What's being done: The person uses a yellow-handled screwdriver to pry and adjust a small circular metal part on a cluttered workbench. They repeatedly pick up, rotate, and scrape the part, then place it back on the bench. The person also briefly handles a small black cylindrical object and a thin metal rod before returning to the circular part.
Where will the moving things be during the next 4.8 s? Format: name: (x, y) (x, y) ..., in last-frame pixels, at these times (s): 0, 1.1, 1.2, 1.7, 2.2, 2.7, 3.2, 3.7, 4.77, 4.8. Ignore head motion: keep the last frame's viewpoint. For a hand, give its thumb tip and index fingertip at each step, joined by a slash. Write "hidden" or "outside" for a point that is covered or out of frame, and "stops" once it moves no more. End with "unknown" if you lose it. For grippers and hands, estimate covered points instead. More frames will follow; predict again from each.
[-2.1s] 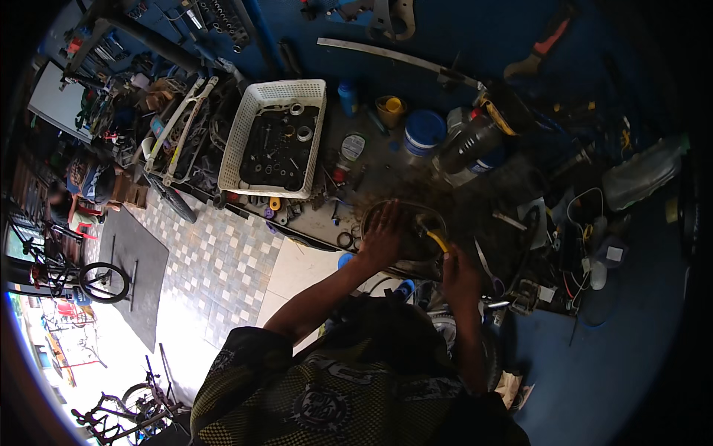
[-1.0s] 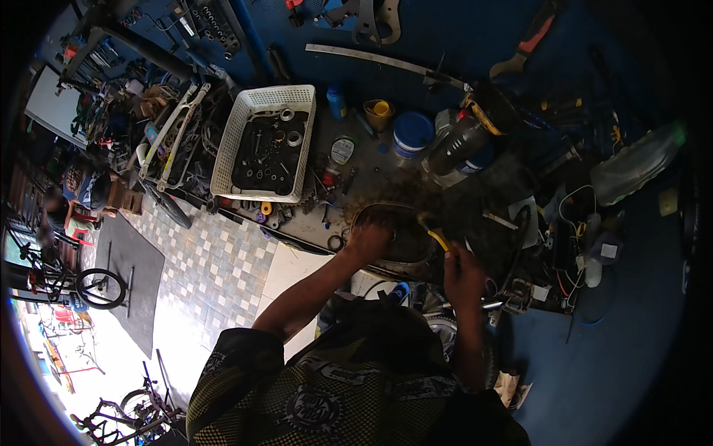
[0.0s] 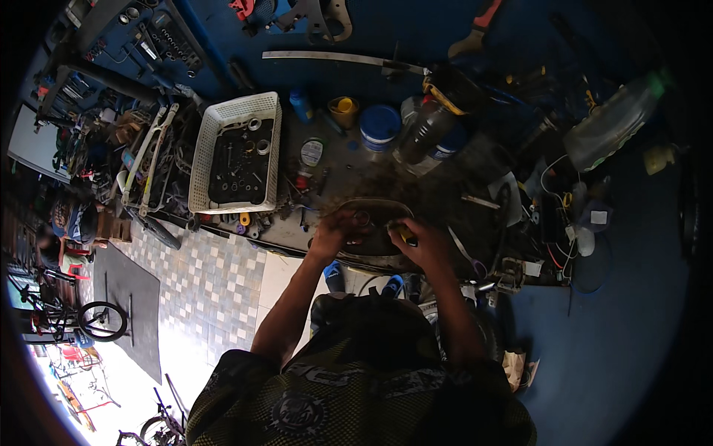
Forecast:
yellow-handled brush: (405, 234) (394, 241) (397, 239) (395, 241) (391, 239) (406, 231) (403, 229) (398, 238) (391, 247) (391, 247)
purple-handled scissors: (467, 254) (467, 254) (467, 254) (467, 254) (467, 254) (467, 254) (467, 254) (467, 254) (456, 224) (449, 226)
left hand: (356, 221)/(358, 215) (355, 217)/(356, 208) (353, 216)/(354, 208) (352, 218)/(357, 206) (355, 219)/(353, 208) (353, 218)/(357, 213) (364, 223)/(365, 212) (358, 221)/(364, 210) (360, 217)/(368, 205) (361, 216)/(368, 204)
right hand: (392, 230)/(400, 219) (379, 230)/(382, 230) (381, 229)/(383, 229) (385, 237)/(391, 233) (378, 232)/(381, 229) (389, 227)/(392, 222) (379, 219)/(382, 219) (392, 238)/(389, 225) (450, 240)/(452, 221) (442, 240)/(444, 218)

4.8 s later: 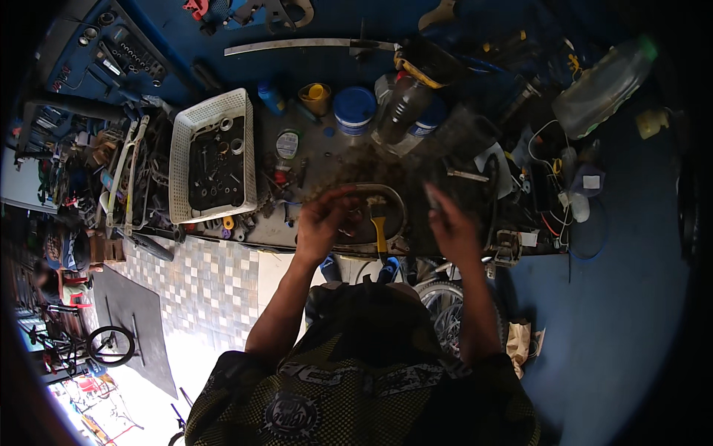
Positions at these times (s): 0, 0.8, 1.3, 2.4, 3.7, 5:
purple-handled scissors: (437, 205) (369, 211) (370, 208) (370, 212) (364, 207) (362, 205)
small metal bearing ring: (353, 204) (348, 200) (348, 197) (347, 202) (343, 191) (341, 191)
left hand: (344, 202)/(350, 188) (341, 193)/(348, 185) (342, 192)/(349, 185) (339, 196)/(346, 186) (339, 197)/(339, 183) (331, 191)/(336, 180)
right hand: (432, 216)/(431, 193) (376, 220)/(368, 199) (377, 219)/(369, 198) (379, 216)/(368, 199) (357, 209)/(353, 191) (363, 212)/(358, 191)

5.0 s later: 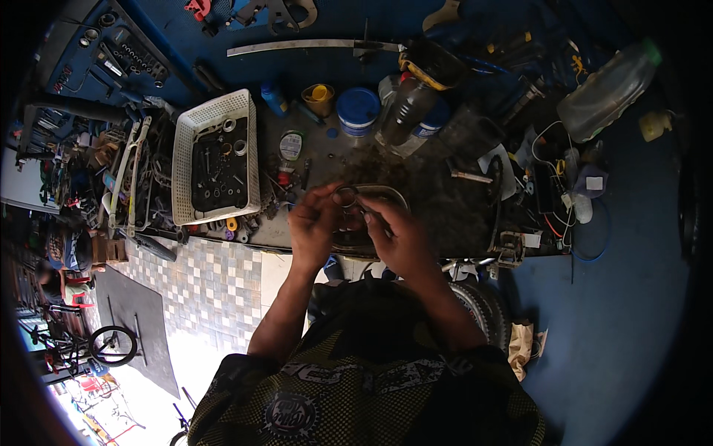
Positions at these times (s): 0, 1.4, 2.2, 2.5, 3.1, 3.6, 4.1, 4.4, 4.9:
purple-handled scissors: (367, 212) (368, 211) (377, 204) (379, 200) (487, 176) (492, 197) (487, 204) (482, 183) (369, 204)
small metal bearing ring: (345, 197) (347, 200) (352, 203) (354, 205) (358, 204) (355, 205) (352, 206) (352, 213) (346, 214)
left hand: (336, 197)/(340, 186) (341, 198)/(340, 187) (341, 206)/(345, 190) (343, 208)/(349, 192) (349, 209)/(352, 194) (348, 207)/(348, 194) (343, 208)/(341, 195) (349, 219)/(346, 204) (349, 218)/(336, 198)
right hand: (367, 219)/(362, 198) (376, 222)/(362, 195) (385, 209)/(366, 190) (391, 201)/(374, 192) (398, 203)/(379, 192) (394, 218)/(375, 196) (386, 212)/(369, 197) (386, 207)/(370, 200) (380, 205)/(364, 198)

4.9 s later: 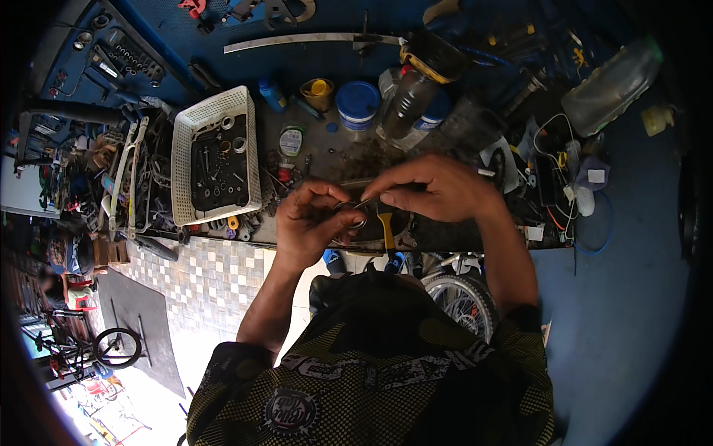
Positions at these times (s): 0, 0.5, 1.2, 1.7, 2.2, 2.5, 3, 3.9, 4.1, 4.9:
purple-handled scissors: (373, 200) (503, 201) (365, 203) (358, 219) (365, 221) (368, 227) (371, 235) (475, 236) (460, 209) (453, 207)
small metal bearing ring: (350, 211) (349, 200) (334, 209) (336, 212) (346, 207) (352, 214) (357, 221) (420, 208) (428, 206) (433, 210)
left hand: (353, 214)/(339, 194) (349, 197)/(342, 182) (350, 201)/(344, 189) (350, 205)/(345, 193) (339, 211)/(345, 195) (337, 212)/(348, 207) (340, 212)/(357, 207) (429, 199)/(434, 203) (427, 191)/(429, 197) (438, 197)/(434, 204)
right hand: (384, 200)/(367, 194) (401, 203)/(383, 186) (363, 204)/(371, 174) (358, 213)/(359, 180) (359, 218)/(369, 195) (363, 227)/(371, 206) (366, 228)/(369, 206) (437, 220)/(444, 206) (457, 214)/(465, 203) (455, 214)/(456, 208)

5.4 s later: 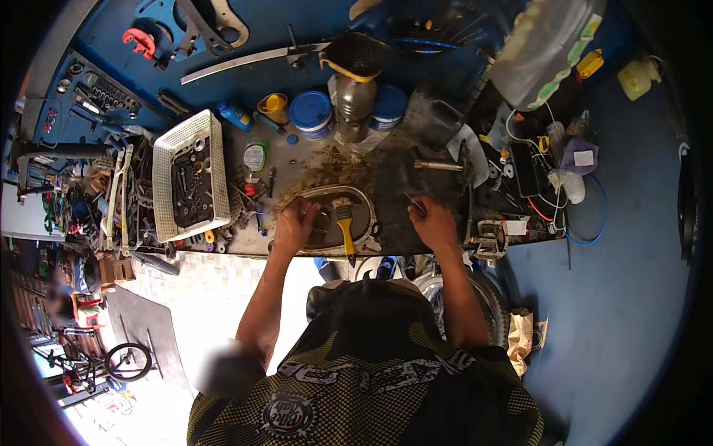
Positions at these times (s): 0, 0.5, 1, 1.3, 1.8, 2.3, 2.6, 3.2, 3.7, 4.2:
yellow-handled brush: (345, 227) (345, 227) (342, 228) (348, 220) (361, 213) stops
purple-handled scissors: (416, 203) (393, 202) (407, 217) (415, 227) (429, 243) (441, 212) (416, 209) (345, 201) (329, 206) (387, 241)
small metal bearing ring: (311, 209) (291, 212) (287, 202) (299, 201) (328, 204) stops
large metal bearing ring: (321, 221) (321, 221) (321, 221) (321, 221) (316, 217) (312, 213) (308, 211) (312, 209) (305, 209) (300, 213)
left hand: (318, 208)/(313, 208) (296, 213)/(291, 210) (281, 198)/(287, 203) (294, 200)/(297, 201) (331, 218)/(327, 206) (317, 226)/(315, 219) (301, 211)/(305, 209) (317, 223)/(313, 215) (295, 208)/(306, 202) (293, 211)/(299, 203)
right hand: (411, 208)/(415, 202) (389, 208)/(394, 202) (350, 233)/(361, 213) (357, 236)/(361, 211) (370, 223)/(374, 212) (435, 216)/(440, 210) (383, 215)/(388, 205) (325, 208)/(331, 214) (323, 207)/(326, 187) (321, 220)/(315, 203)

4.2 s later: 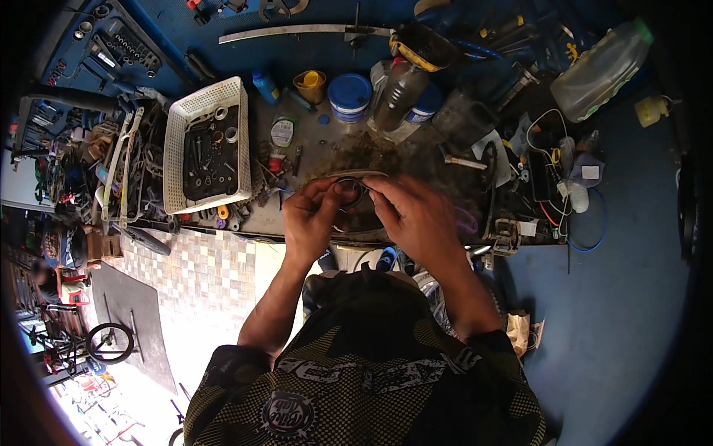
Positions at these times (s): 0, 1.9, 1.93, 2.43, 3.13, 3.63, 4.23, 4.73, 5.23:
purple-handled scissors: (457, 219) (379, 185) (380, 185) (362, 187) (398, 216) (411, 225) (400, 203) (384, 213) (379, 207)
large metal bearing ring: (346, 191) (335, 189) (335, 188) (334, 187) (320, 183) (314, 171) (314, 176) stops
left hand: (337, 188)/(342, 181) (327, 183)/(333, 173) (329, 183)/(334, 173) (331, 182)/(334, 166) (321, 173)/(329, 167) (311, 159)/(321, 150) (323, 163)/(327, 152) (336, 175)/(330, 155) (332, 174)/(323, 151)
right hand: (376, 198)/(371, 180) (382, 194)/(377, 178) (383, 196)/(378, 180) (375, 196)/(364, 176) (408, 164)/(393, 156) (407, 254)/(391, 233) (405, 245)/(387, 211) (418, 247)/(406, 213) (425, 252)/(390, 217)

